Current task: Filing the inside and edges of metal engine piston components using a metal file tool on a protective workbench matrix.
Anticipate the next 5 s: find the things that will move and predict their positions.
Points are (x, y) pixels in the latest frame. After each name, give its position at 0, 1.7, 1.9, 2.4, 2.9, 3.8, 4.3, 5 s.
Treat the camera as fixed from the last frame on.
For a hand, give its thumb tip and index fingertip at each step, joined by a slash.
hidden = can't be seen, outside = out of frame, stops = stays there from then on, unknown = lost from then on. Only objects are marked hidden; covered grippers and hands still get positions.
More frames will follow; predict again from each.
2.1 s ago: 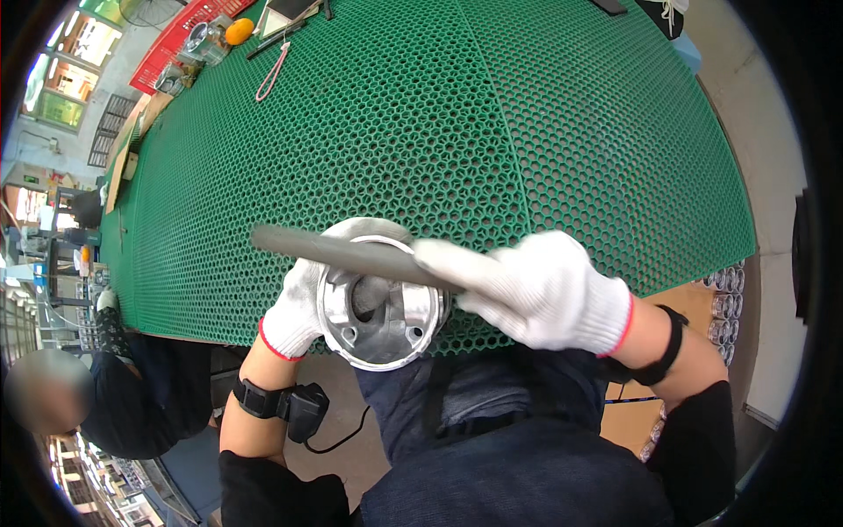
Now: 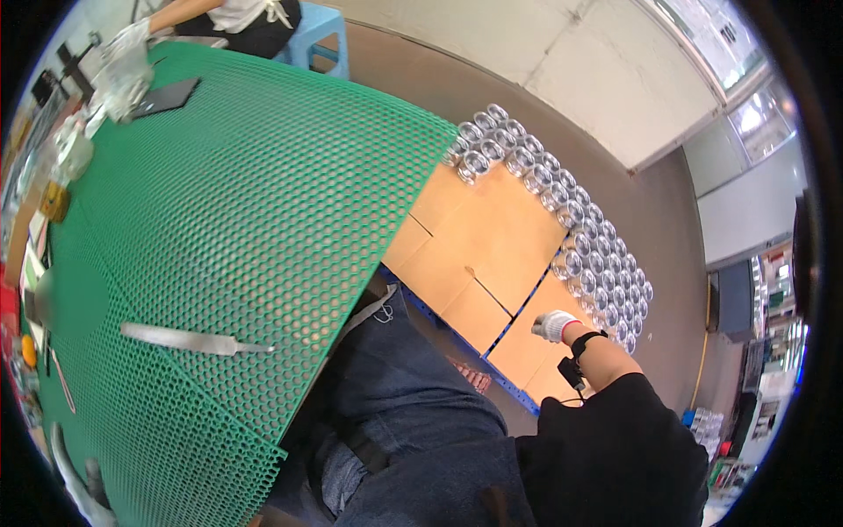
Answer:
flat metal file: (195, 341) (195, 341) (195, 341) (195, 341) (195, 341) (195, 341) (195, 341) (216, 332)
bunch of silver pistons: hidden (467, 196) (473, 227) (470, 249) (546, 290) (129, 474) (123, 469) (123, 469)
left hand: (106, 447)/(66, 394) (437, 182)/(427, 136) (450, 194)/(444, 137) (450, 168)/(435, 131) (527, 298)/(501, 263) outside unknown
right hand: (527, 329)/(531, 326) (466, 199)/(455, 189) (476, 241)/(462, 230) (482, 238)/(464, 217) (557, 291)/(544, 257) (142, 467)/(129, 473) (223, 335)/(188, 327) (299, 333)/(252, 325)

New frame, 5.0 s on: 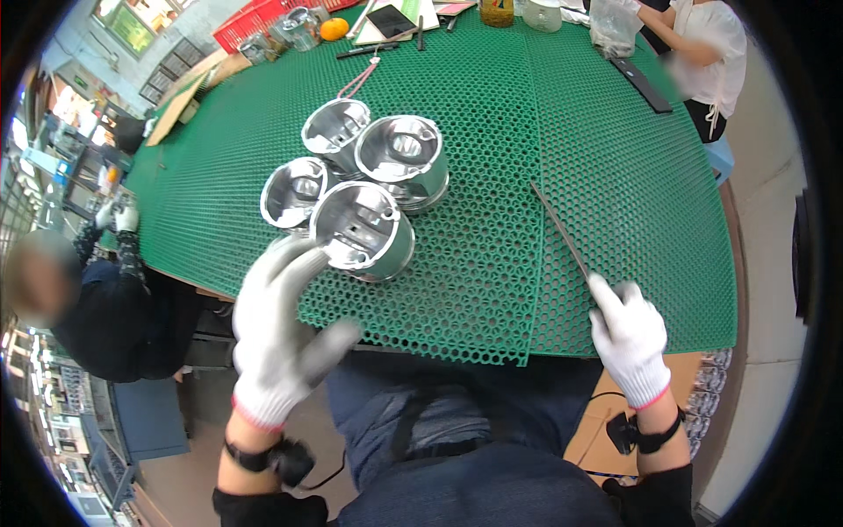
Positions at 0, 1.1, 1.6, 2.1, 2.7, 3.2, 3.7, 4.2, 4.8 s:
flat metal file: (569, 242) (425, 316) (457, 354) (409, 283) (544, 244) (459, 343) (417, 247) (409, 240) (572, 201)
silver metal piston: (362, 231) (401, 302) (398, 320) (402, 316) (425, 274) (421, 297) (420, 300) (420, 303) (420, 292)
left hand: (359, 320)/(324, 259) (414, 294)/(424, 258) (413, 304)/(428, 267) (421, 305)/(434, 274) (422, 346)/(362, 231) (420, 290)/(432, 250) (434, 285)/(439, 256) (422, 298)/(439, 255) (386, 449)/(429, 427)
right hand: (602, 316)/(600, 277) (487, 389)/(477, 345) (511, 398)/(495, 351) (497, 328)/(464, 280) (567, 333)/(573, 281) (516, 391)/(503, 346) (492, 317)/(472, 267) (490, 286)/(460, 238) (590, 274)/(592, 230)

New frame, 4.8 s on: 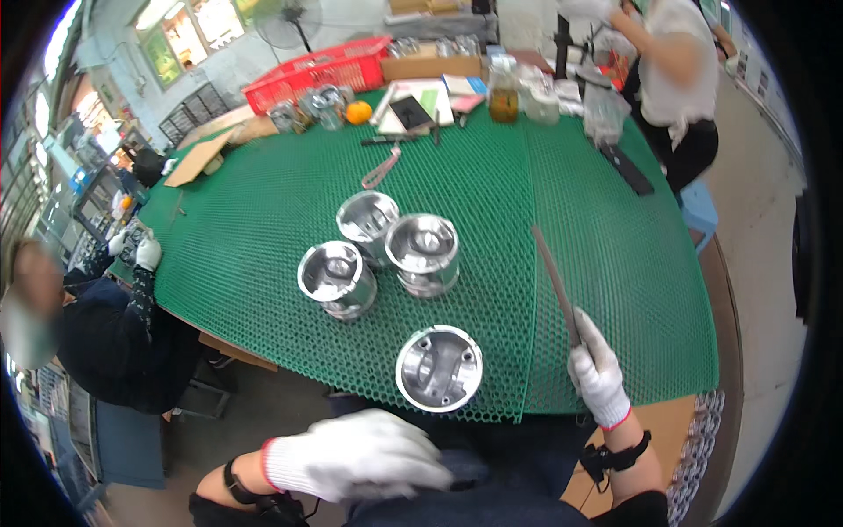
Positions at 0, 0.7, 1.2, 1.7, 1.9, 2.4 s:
flat metal file: (560, 292) (573, 296) (593, 297) (600, 284) (605, 293) (582, 300)
silver metal piston: (439, 369) (439, 369) (435, 388) (189, 275) (199, 270) (199, 270)
silver metal piston: (337, 278) (337, 278) (337, 278) (337, 278) (337, 278) (363, 307)
left hand: (408, 494)/(447, 474) (519, 506)/(582, 441) (414, 411)/(422, 402) (202, 287)/(193, 271) (268, 285)/(250, 251) (356, 307)/(343, 277)
right hand: (574, 351)/(577, 314) (568, 352)/(593, 305) (581, 355)/(584, 322) (589, 343)/(587, 321) (595, 355)/(602, 320) (584, 360)/(594, 318)

